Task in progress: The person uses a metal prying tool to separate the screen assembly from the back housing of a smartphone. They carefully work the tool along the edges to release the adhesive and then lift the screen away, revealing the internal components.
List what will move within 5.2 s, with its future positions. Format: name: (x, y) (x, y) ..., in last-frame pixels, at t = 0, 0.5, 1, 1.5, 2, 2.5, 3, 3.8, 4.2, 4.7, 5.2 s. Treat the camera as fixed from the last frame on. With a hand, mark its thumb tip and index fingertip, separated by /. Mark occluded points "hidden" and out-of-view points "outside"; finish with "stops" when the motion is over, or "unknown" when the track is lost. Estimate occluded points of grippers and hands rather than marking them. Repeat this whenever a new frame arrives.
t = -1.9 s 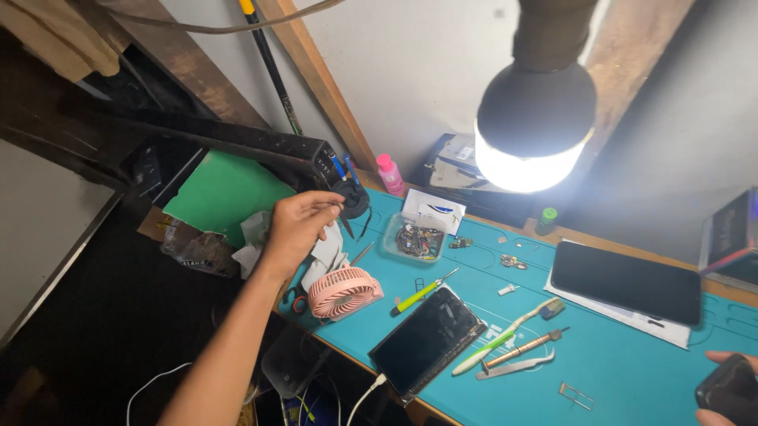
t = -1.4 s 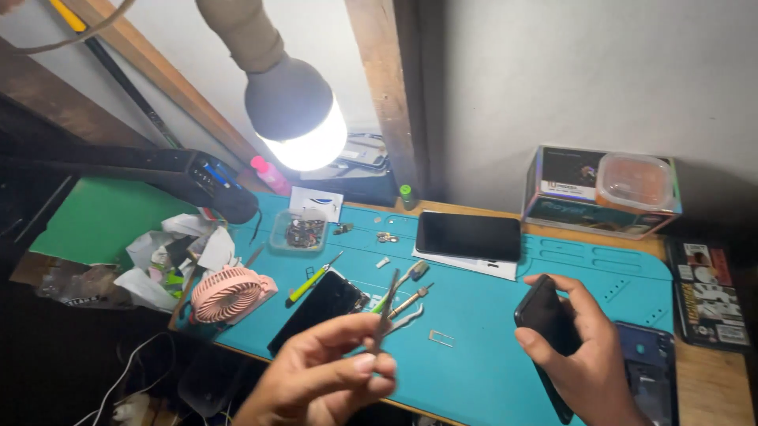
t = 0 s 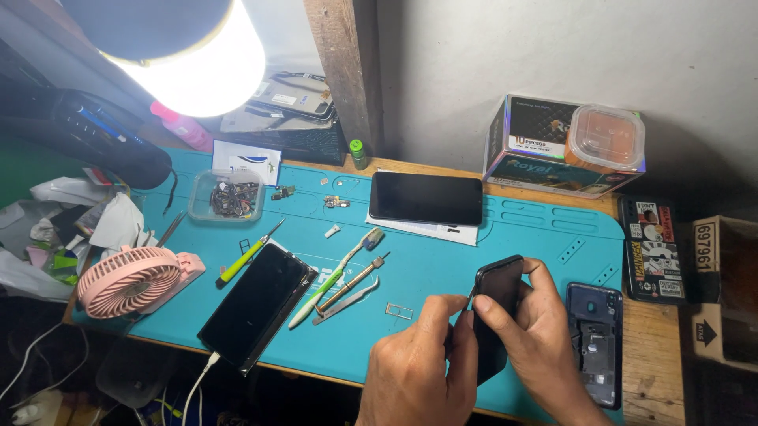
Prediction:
black smartphone: (495, 317) (509, 304) (528, 309) (521, 306) (522, 310) (537, 312) (542, 318) (524, 312) (524, 312) (535, 316) (527, 315)
thin metal prying tool: (462, 317) hidden hidden hidden hidden hidden (481, 375) hidden hidden (476, 381) (472, 378)
left hand: (465, 319)/(465, 309) (474, 311)/(469, 316) (497, 334)/(487, 336) (490, 331)/(482, 353) (489, 335)/(480, 312) (505, 348)/(501, 361) (499, 360)/(499, 366) (485, 337)/(486, 349) (483, 339)/(484, 315) (493, 352)/(494, 369) (481, 355)/(495, 344)
right hand: (479, 298)/(498, 277) (474, 298)/(515, 271) (482, 304)/(541, 280) (478, 306)/(533, 275) (477, 309)/(538, 283) (490, 309)/(547, 289) (493, 317)/(554, 289) (477, 309)/(542, 288) (475, 314)/(538, 289) (483, 322)/(545, 289) (476, 324)/(542, 296)

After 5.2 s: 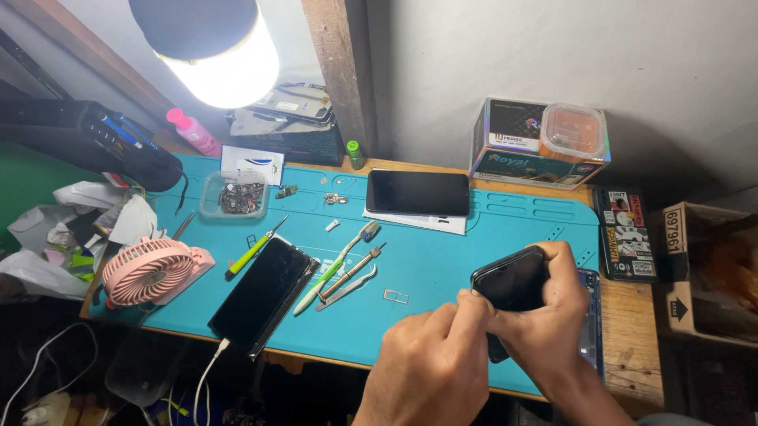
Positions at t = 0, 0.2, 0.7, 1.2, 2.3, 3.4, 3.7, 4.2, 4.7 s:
black smartphone: (509, 288) (517, 290) (523, 290) (518, 291) (517, 307) (521, 310) (520, 311) (505, 302) (507, 302)
thin metal prying tool: (457, 329) (455, 327) hidden hidden hidden (425, 315) (433, 320) (424, 313) (423, 315)
left hand: (466, 313)/(477, 304) (480, 308)/(469, 330) (486, 320)/(480, 339) (472, 309)/(478, 311) (470, 335)/(475, 310) (453, 316)/(468, 318) (478, 318)/(478, 326) (458, 310)/(468, 315) (459, 318)/(466, 308)
right hand: (464, 298)/(521, 270) (478, 292)/(525, 267) (486, 291)/(523, 278) (469, 304)/(532, 274) (467, 327)/(520, 290) (471, 333)/(529, 295) (467, 342)/(527, 292) (464, 325)/(511, 283) (467, 333)/(504, 285)

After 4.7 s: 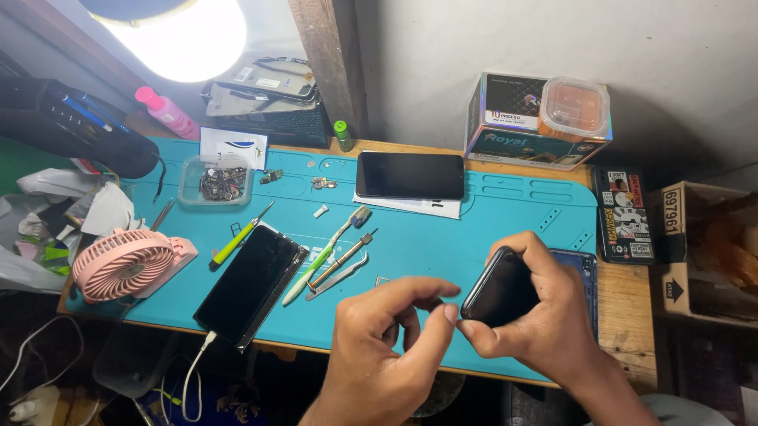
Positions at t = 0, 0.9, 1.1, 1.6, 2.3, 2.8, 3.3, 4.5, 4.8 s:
black smartphone: (500, 291) (496, 283) (490, 285) (491, 303) (497, 295) (487, 296) (494, 309) (469, 311) (468, 308)
thin metal prying tool: (412, 308) hidden hidden (398, 299) hidden hidden (399, 301) hidden hidden
left hand: (449, 310)/(457, 300) (451, 305)/(466, 291) (446, 310)/(460, 293) (454, 335)/(457, 326) (451, 324)/(467, 297) (448, 322)/(458, 293) (456, 348)/(460, 331) (438, 297)/(451, 279) (432, 305)/(439, 282)
right hand: (458, 323)/(497, 273) (460, 313)/(494, 266) (456, 316)/(487, 266) (455, 344)/(490, 283) (458, 326)/(490, 276) (450, 323)/(479, 277) (455, 349)/(489, 291) (448, 308)/(450, 268) (436, 302)/(463, 271)

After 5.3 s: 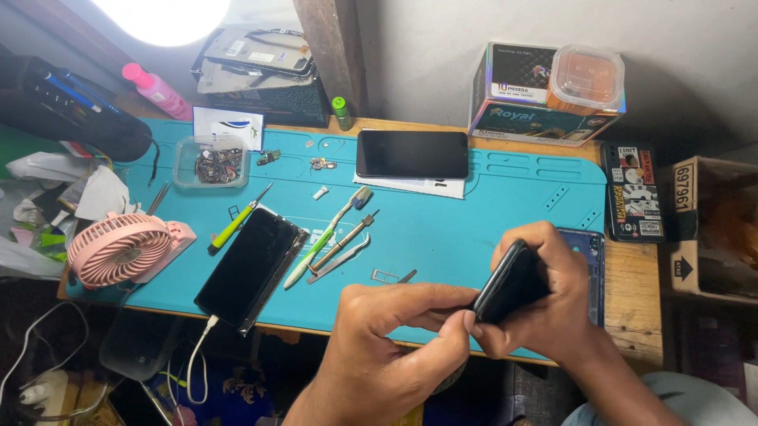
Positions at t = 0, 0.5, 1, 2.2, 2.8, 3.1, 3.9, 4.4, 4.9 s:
black smartphone: (510, 284) (505, 280) (501, 275) (506, 320) (510, 282) (506, 272) (505, 279) (486, 269) (487, 277)
thin metal prying tool: (404, 279) hidden hidden (406, 285) (415, 274) (418, 266) (409, 271) (415, 270) (415, 273)
left hand: (466, 320)/(481, 304) (458, 307)/(475, 294) (454, 300)/(467, 294) (452, 340)/(470, 348) (474, 307)/(490, 291) (469, 292)/(484, 280) (472, 306)/(484, 306) (454, 303)/(465, 295) (456, 314)/(462, 301)
right hand: (470, 319)/(503, 263) (460, 310)/(506, 258) (458, 311)/(505, 252) (467, 371)/(501, 301) (484, 322)/(505, 262) (476, 317)/(503, 256) (485, 325)/(501, 265) (454, 309)/(455, 224) (458, 313)/(457, 241)

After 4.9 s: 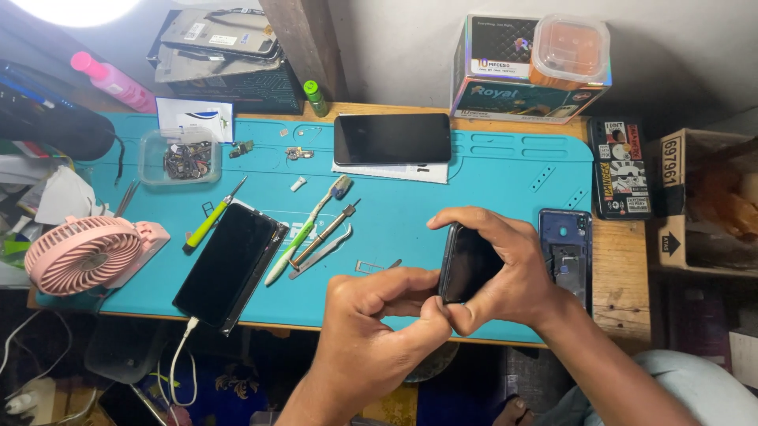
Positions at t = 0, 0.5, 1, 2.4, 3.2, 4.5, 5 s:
black smartphone: (469, 265) (459, 277) (459, 276) (444, 295) (511, 244) (466, 245) (467, 244)
thin metal prying tool: (394, 265) (399, 268) hidden hidden (414, 275) hidden hidden
left hand: (437, 305)/(444, 291) (426, 311)/(440, 298) (426, 306)/(433, 260) (412, 279)/(417, 269) (476, 299)/(477, 312) (427, 278)/(438, 252) (431, 278)/(440, 246)
right hand: (442, 302)/(438, 228) (429, 316)/(431, 239) (446, 316)/(433, 242) (424, 349)/(419, 220) (504, 204)/(516, 195) (424, 300)/(441, 194) (422, 288)/(445, 198)

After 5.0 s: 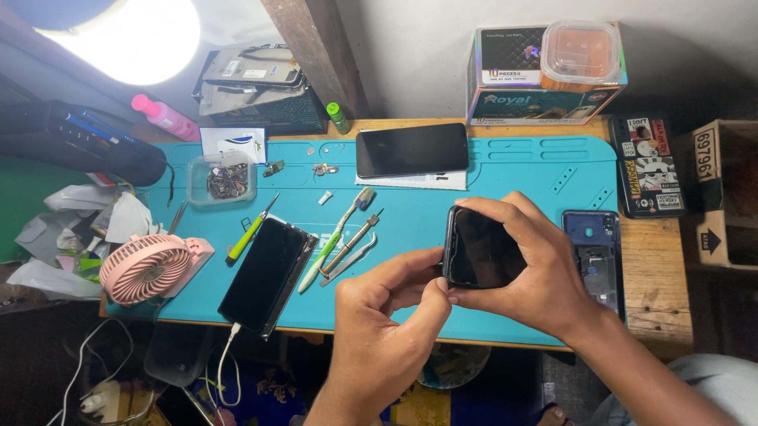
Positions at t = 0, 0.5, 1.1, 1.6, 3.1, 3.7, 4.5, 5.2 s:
black smartphone: (482, 248) (483, 269) (484, 282) (470, 290) (459, 235) (480, 231) (482, 228) (471, 227)
thin metal prying tool: hidden (428, 268) (427, 267) (427, 266) hidden hidden hidden (399, 304)
left hand: (446, 282)/(455, 251) (441, 309)/(453, 283) (447, 316)/(466, 283) (435, 319)/(448, 291) (439, 277)/(438, 264) (454, 292)/(452, 266) (439, 284)/(438, 259) (410, 275)/(399, 256)
right hand: (441, 293)/(460, 205) (441, 304)/(463, 227) (461, 315)/(459, 248) (452, 322)/(450, 258) (495, 205)/(447, 230) (469, 250)/(485, 181) (488, 259)/(491, 169) (490, 271)/(492, 177)

